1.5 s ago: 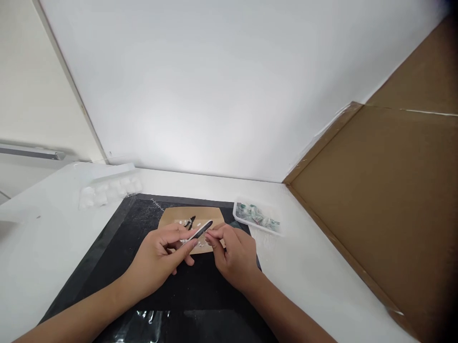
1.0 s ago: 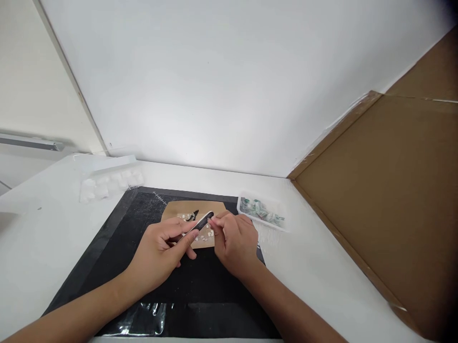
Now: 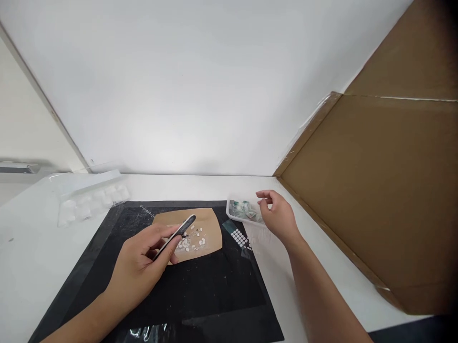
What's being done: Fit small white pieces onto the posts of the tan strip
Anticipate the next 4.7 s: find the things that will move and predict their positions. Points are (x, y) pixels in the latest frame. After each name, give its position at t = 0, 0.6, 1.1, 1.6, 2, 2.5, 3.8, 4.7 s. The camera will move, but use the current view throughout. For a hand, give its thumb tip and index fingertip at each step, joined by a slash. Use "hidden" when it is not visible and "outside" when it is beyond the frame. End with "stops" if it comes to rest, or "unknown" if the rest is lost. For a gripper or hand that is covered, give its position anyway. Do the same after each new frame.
right hand: (262, 200)/(257, 195) (262, 194)/(262, 199) (270, 191)/(259, 192) (258, 214)/(260, 211) (260, 209)/(262, 211) (262, 201)/(262, 204) (300, 188)/(276, 197) (257, 219)/(265, 215)

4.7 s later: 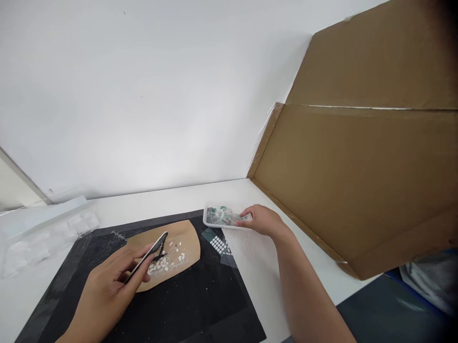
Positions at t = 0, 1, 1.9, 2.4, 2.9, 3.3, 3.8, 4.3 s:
right hand: (234, 222)/(242, 217) (233, 211)/(233, 207) (233, 207)/(232, 202) (231, 210)/(231, 204) (231, 208)/(230, 203) (238, 202)/(232, 201) (232, 201)/(229, 202) (191, 240)/(190, 240)

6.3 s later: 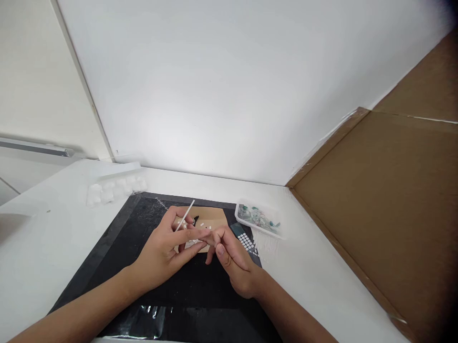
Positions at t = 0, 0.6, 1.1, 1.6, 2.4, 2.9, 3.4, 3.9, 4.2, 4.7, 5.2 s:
curved black strip with pale edge: (177, 228) (176, 228) (169, 226) (165, 216) (185, 237) (188, 239) (189, 239) (189, 239) (188, 240) (189, 241) (191, 243)
left hand: (199, 241)/(210, 233) (199, 242)/(211, 236) (194, 237)/(202, 235) (183, 221)/(192, 217) (198, 235)/(205, 233) (199, 239)/(202, 251) (202, 239)/(202, 251) (202, 241)/(200, 258) (201, 240)/(199, 260) (201, 240)/(191, 270) (201, 243)/(208, 252)
right hand: (218, 246)/(214, 252) (226, 232)/(221, 243) (232, 227)/(227, 238) (224, 226)/(223, 233) (213, 231)/(210, 231) (214, 231)/(214, 235) (213, 230)/(214, 235) (210, 231)/(212, 237) (209, 232)/(212, 239) (210, 232)/(212, 240) (219, 225)/(218, 230)

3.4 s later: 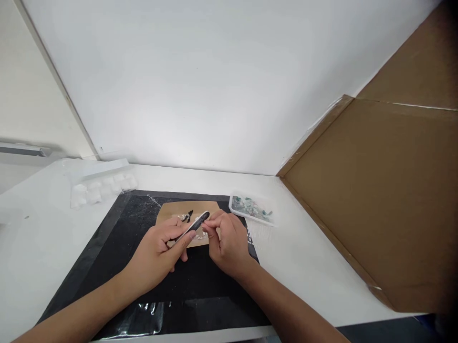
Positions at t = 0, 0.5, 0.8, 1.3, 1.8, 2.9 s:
curved black strip with pale edge: (183, 234) (183, 234) (182, 235) (183, 236) (185, 237) (193, 226)
left hand: (196, 233)/(197, 245) (196, 235)/(195, 251) (195, 234)/(194, 253) (195, 234)/(186, 264) (195, 237)/(202, 245) (183, 229)/(191, 214)
right hand: (207, 223)/(208, 228) (204, 224)/(206, 230) (203, 226)/(206, 232) (204, 225)/(207, 233) (212, 218)/(212, 223) (218, 221)/(217, 223)

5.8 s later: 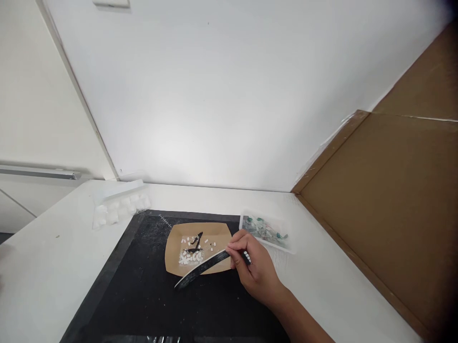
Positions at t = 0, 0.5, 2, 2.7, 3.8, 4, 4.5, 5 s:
curved black strip with pale edge: (210, 262) (205, 259) (199, 251) (191, 241) (193, 248) (193, 246) (194, 249) (189, 251)
right hand: (231, 249)/(232, 254) (230, 239)/(230, 244) (220, 239)/(219, 251) (269, 212)/(263, 208) (259, 225)/(258, 223) (262, 224)/(261, 224) (269, 215)/(265, 214) (264, 215)/(267, 220)

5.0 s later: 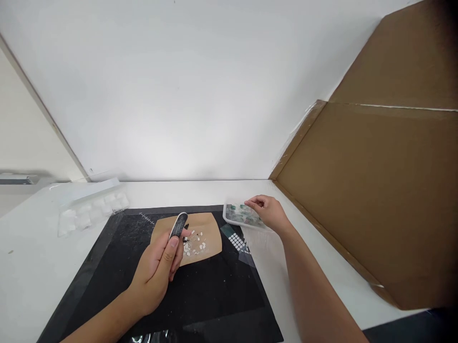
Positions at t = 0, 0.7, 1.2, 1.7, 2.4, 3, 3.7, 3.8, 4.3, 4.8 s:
small translucent plastic piece: (247, 202) (249, 198) (239, 199) (200, 233) (194, 254) (194, 245) (192, 234) (192, 233) (190, 231) (190, 236)
right hand: (244, 201)/(247, 206) (252, 199)/(248, 194) (241, 198)/(243, 199) (202, 233)/(207, 232) (193, 257)/(203, 253) (194, 256)/(196, 252) (197, 235)/(200, 235) (197, 236)/(198, 235) (197, 235)/(193, 233) (196, 239)/(192, 240)

